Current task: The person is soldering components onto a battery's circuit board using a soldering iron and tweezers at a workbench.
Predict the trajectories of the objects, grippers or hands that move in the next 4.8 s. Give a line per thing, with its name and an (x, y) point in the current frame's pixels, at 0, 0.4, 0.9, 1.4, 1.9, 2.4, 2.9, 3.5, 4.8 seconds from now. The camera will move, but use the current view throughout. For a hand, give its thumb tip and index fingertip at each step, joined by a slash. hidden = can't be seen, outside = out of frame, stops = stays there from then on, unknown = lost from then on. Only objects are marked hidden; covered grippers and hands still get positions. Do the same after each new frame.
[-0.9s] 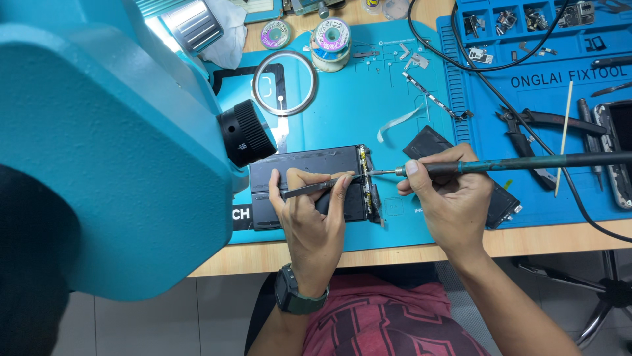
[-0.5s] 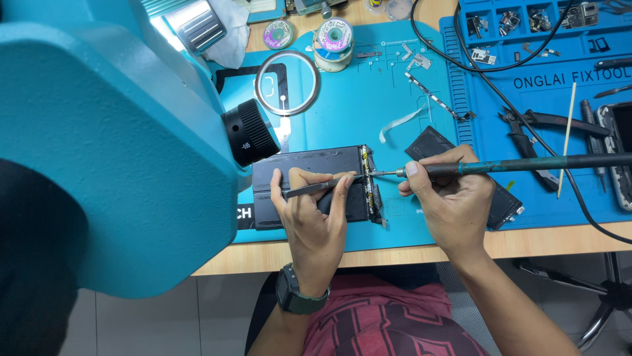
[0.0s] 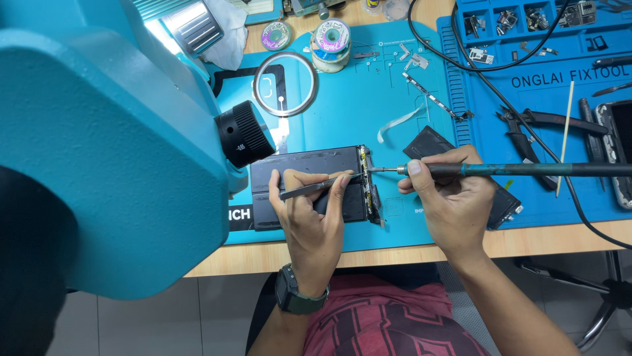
soldering iron with teal and black handle: (499, 170) (497, 170) (495, 167) (493, 169) (495, 176) (497, 170) (496, 172) (501, 176) (501, 211)
dark metal tweezers: (318, 186) (319, 186) (320, 185) (321, 185) (321, 185) (322, 184) (321, 185) (320, 184) (283, 185)
left hand: (345, 182)/(337, 187) (346, 180)/(336, 184) (347, 179)/(338, 185) (348, 178)/(338, 184) (350, 178)/(337, 185) (350, 179)/(336, 185) (350, 178)/(336, 185) (350, 179)/(336, 185) (296, 183)/(287, 185)
right hand: (412, 165)/(422, 169) (406, 168)/(416, 170) (405, 166)/(415, 170) (402, 168)/(414, 171) (402, 171)/(414, 172) (405, 168)/(415, 170) (404, 169)/(415, 171) (414, 166)/(423, 170) (415, 207)/(427, 207)

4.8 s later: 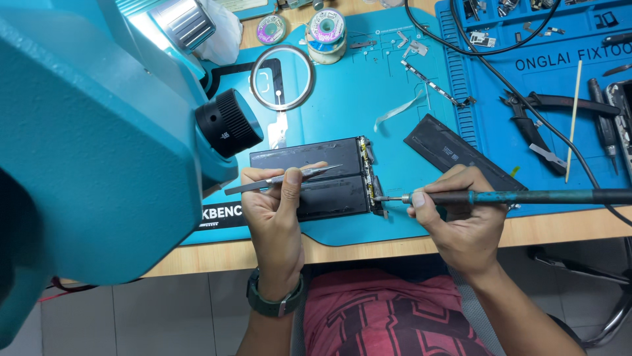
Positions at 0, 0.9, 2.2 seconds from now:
dark metal tweezers: (281, 179) (283, 177) (321, 221)
left hand: (295, 177)/(286, 180) (305, 181)/(292, 179) (347, 225)/(333, 215)

